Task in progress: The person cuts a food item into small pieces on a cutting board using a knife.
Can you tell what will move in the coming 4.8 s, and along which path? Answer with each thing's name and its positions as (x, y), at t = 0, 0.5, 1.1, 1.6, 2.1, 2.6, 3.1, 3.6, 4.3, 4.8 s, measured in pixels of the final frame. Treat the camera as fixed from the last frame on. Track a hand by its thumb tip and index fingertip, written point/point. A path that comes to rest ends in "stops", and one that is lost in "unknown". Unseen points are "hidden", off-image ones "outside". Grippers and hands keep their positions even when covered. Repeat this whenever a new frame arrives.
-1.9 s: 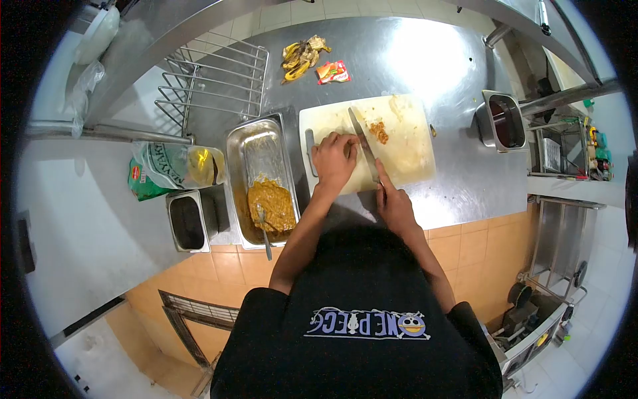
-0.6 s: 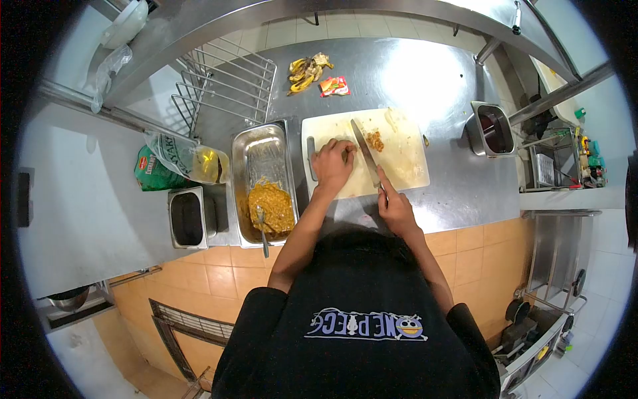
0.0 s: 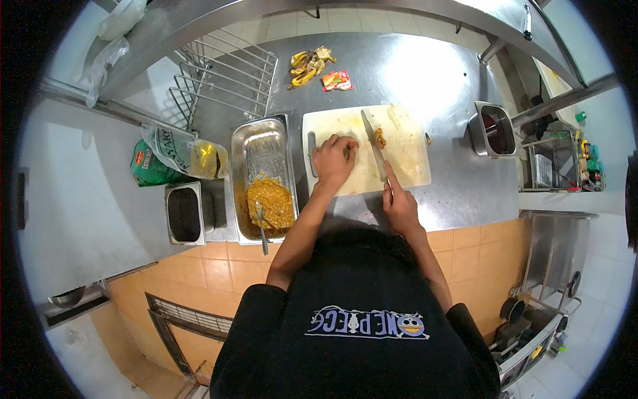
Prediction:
left hand: (352, 150)/(352, 143) (353, 149)/(352, 144) (352, 150)/(353, 146) (353, 151)/(353, 141) (353, 150)/(353, 144) (356, 154)/(357, 138) (367, 161)/(371, 139) (367, 160)/(370, 141) (359, 164)/(384, 144) (359, 167)/(390, 156)
right hand: (385, 189)/(387, 162) (384, 189)/(383, 168) (384, 189)/(384, 166) (380, 187)/(380, 164) (389, 185)/(392, 164) (387, 187)/(390, 164) (391, 188)/(393, 165) (392, 188)/(393, 165) (394, 191)/(398, 168) (393, 194)/(399, 170)

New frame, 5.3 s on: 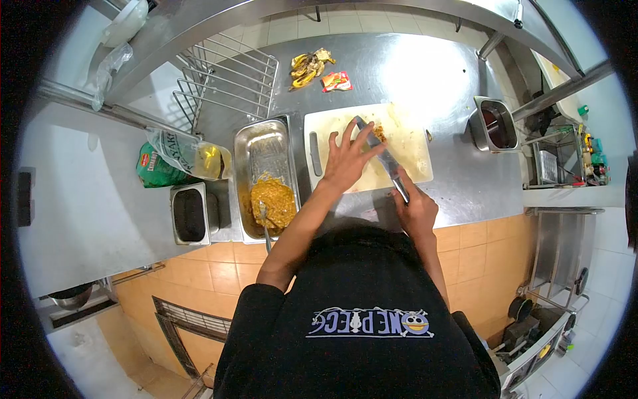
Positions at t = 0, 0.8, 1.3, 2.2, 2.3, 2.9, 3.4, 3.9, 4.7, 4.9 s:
kitchen knife: (385, 158) (397, 165) (398, 165) (399, 167) (399, 167) (398, 163) (392, 161) (398, 159) stops
left hand: (356, 155)/(383, 145) (359, 147)/(388, 138) (356, 142)/(385, 130) (354, 147)/(382, 129) (353, 148)/(380, 130) (353, 144)/(365, 121) (348, 122)/(352, 123) (365, 119)/(365, 121) (373, 120)/(373, 121) (372, 129)/(366, 126)
right hand: (396, 193)/(402, 166) (407, 202)/(417, 173) (409, 204)/(421, 175) (412, 206)/(426, 172) (413, 205)/(427, 171) (409, 200)/(423, 171) (403, 200)/(410, 180) (408, 199)/(415, 180) stops

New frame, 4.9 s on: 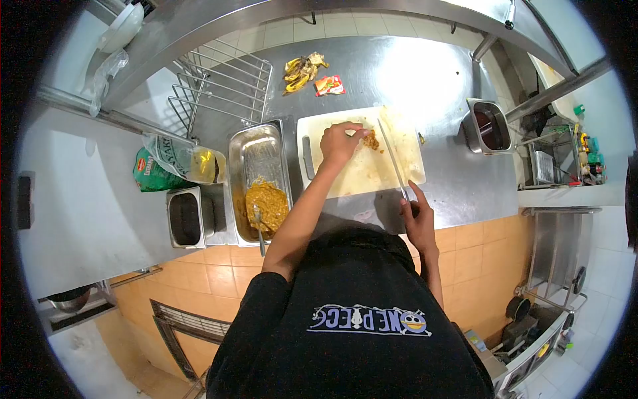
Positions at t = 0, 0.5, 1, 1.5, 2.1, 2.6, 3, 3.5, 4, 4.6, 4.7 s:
kitchen knife: (394, 160) (393, 163) (371, 168) (369, 168) (369, 169) (368, 167) (368, 167) (364, 159) stops
left hand: (364, 133)/(358, 130) (349, 139)/(348, 134) (345, 150)/(345, 144) stops
right hand: (402, 201)/(409, 183) (401, 202)/(405, 183) (386, 205)/(383, 178) (383, 209)/(380, 178) (384, 215)/(383, 178) (385, 215)/(383, 179) (388, 212)/(383, 181) (380, 194)/(376, 168) stops

